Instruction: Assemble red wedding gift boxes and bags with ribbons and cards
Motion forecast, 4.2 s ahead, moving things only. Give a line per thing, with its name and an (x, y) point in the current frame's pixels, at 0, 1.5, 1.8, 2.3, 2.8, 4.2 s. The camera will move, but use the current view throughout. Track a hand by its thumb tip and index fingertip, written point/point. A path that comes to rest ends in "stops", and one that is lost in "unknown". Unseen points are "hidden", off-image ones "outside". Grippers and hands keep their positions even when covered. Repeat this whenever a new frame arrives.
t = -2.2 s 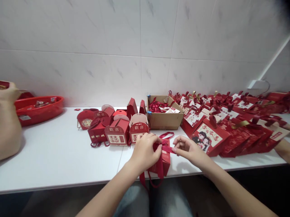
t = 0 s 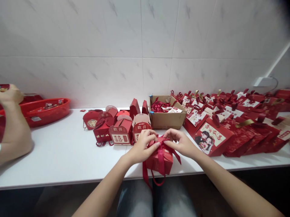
red gift box with ribbon bow: (160, 157) (160, 157) (161, 156) (165, 160) (164, 159) (168, 162)
left hand: (160, 143)/(158, 146) (159, 138)/(157, 143) (160, 138)/(156, 144) (161, 144)/(154, 147) (168, 147)/(165, 146) (174, 149)/(161, 150)
right hand: (164, 141)/(164, 140) (161, 144)/(159, 146) (162, 144)/(160, 146) (161, 148)/(164, 154) (165, 137)/(165, 137) (172, 133)/(173, 134)

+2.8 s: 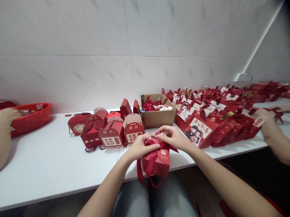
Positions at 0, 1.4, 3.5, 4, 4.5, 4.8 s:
left hand: (160, 146)/(157, 145) (165, 147)/(153, 150) unknown
right hand: (156, 136)/(156, 136) (163, 132)/(164, 133) unknown

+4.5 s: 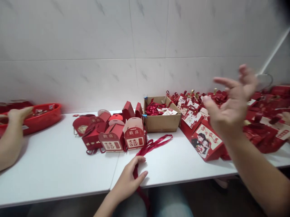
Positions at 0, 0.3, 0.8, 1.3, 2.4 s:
red gift bag with Chinese calligraphy: (139, 110) (138, 110) (138, 90) (151, 146) (159, 156)
left hand: (145, 171)/(145, 161) (145, 175)/(144, 160) (142, 176)/(145, 161) (110, 126)/(101, 112) (149, 147)/(151, 141)
right hand: (204, 97)/(213, 81) (133, 107)/(137, 106) (145, 88)/(148, 81) (142, 107)/(139, 103) (155, 100)/(148, 99)

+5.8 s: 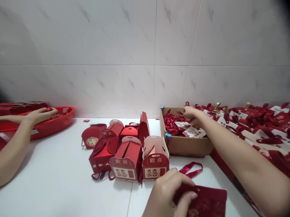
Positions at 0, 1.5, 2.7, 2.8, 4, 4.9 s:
red gift bag with Chinese calligraphy: (202, 204) (187, 209) (191, 188) (191, 189) (194, 196) (196, 194)
red handle strap: hidden (177, 174) (193, 154) (190, 155) outside outside
left hand: (188, 194)/(193, 191) (168, 184)/(169, 171) (179, 176)/(189, 178) (179, 176)/(188, 178) (190, 211)/(205, 209) (197, 215)/outside
right hand: (178, 113)/(181, 113) (185, 190)/(182, 193) (195, 168)/(192, 168) (193, 168)/(191, 168) outside outside

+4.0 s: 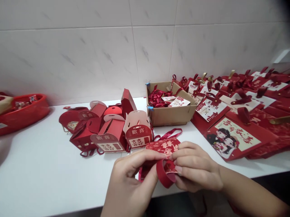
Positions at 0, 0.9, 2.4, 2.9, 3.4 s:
red handle strap: (165, 174) (168, 179) (167, 173) (167, 174) (159, 153)
left hand: (159, 165)/(169, 161) (164, 167)/(168, 169) (162, 161)/(172, 162) (161, 162)/(169, 167) (158, 150)/(147, 147)
right hand: (172, 173)/(175, 173) (172, 168)/(178, 170) (174, 162)/(168, 159) (174, 161)/(171, 163) (164, 154)/(160, 144)

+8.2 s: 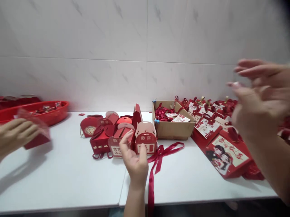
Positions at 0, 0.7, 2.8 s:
red gift bag with white interior: (137, 115) (130, 109) (164, 175)
left hand: (143, 143)/(132, 134) (126, 151)/(114, 144) (158, 196)/(154, 196)
right hand: (215, 87)/(216, 79) (128, 100)/(134, 91) (168, 151)/(174, 159)

